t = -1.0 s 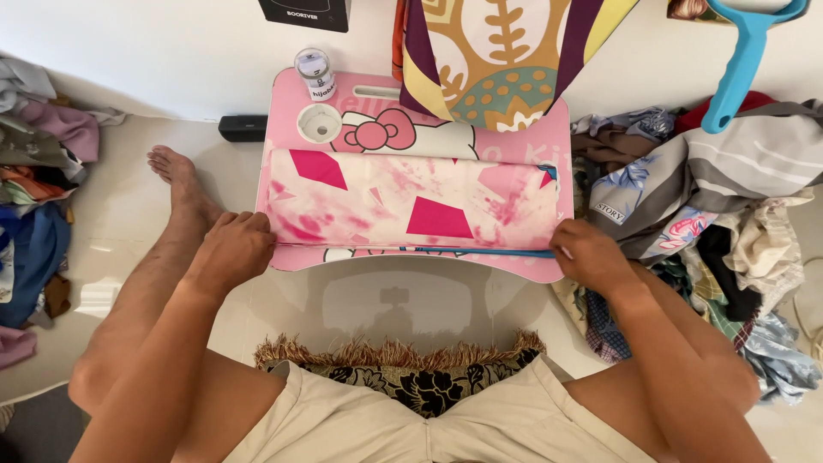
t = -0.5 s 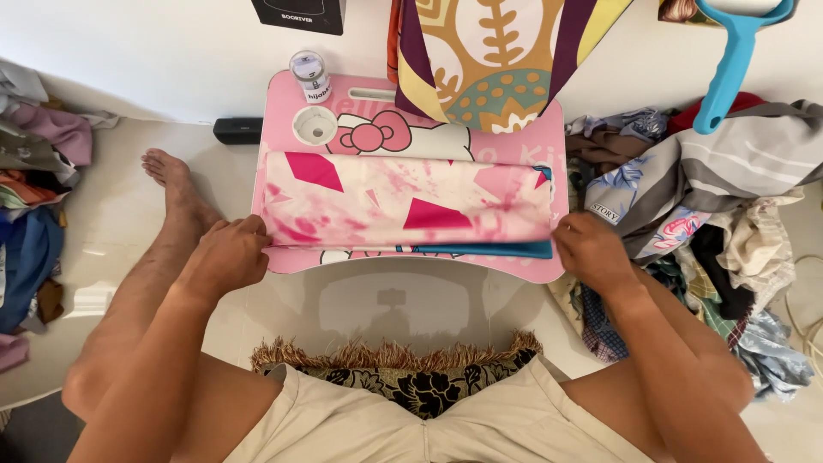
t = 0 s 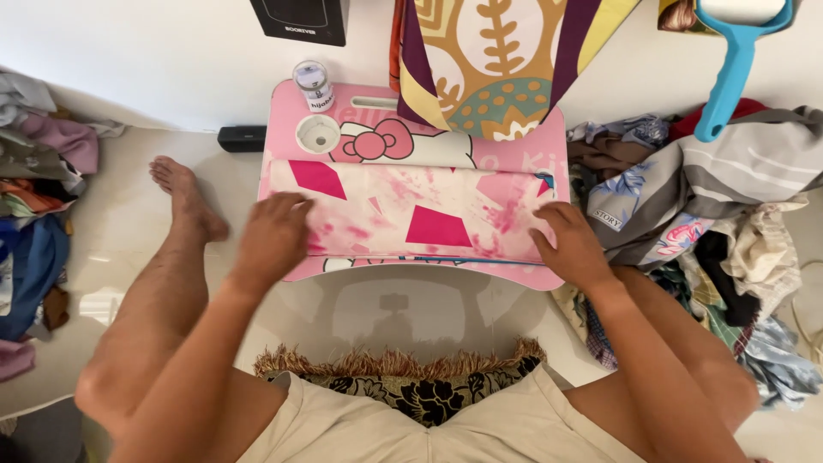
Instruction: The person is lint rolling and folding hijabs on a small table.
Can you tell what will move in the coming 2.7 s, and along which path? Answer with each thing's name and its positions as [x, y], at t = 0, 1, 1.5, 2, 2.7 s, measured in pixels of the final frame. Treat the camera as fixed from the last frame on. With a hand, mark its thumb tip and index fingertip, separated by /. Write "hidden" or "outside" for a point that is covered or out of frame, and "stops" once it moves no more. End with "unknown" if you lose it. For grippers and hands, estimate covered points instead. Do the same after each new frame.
left hand: [302, 224]/[313, 202] [281, 227]/[252, 228] [259, 238]/[251, 224] [274, 219]/[262, 201] [368, 212]/[343, 175]
right hand: [534, 234]/[534, 216] [487, 219]/[507, 186] [487, 220]/[509, 187] [488, 221]/[510, 188] [520, 213]/[549, 185]

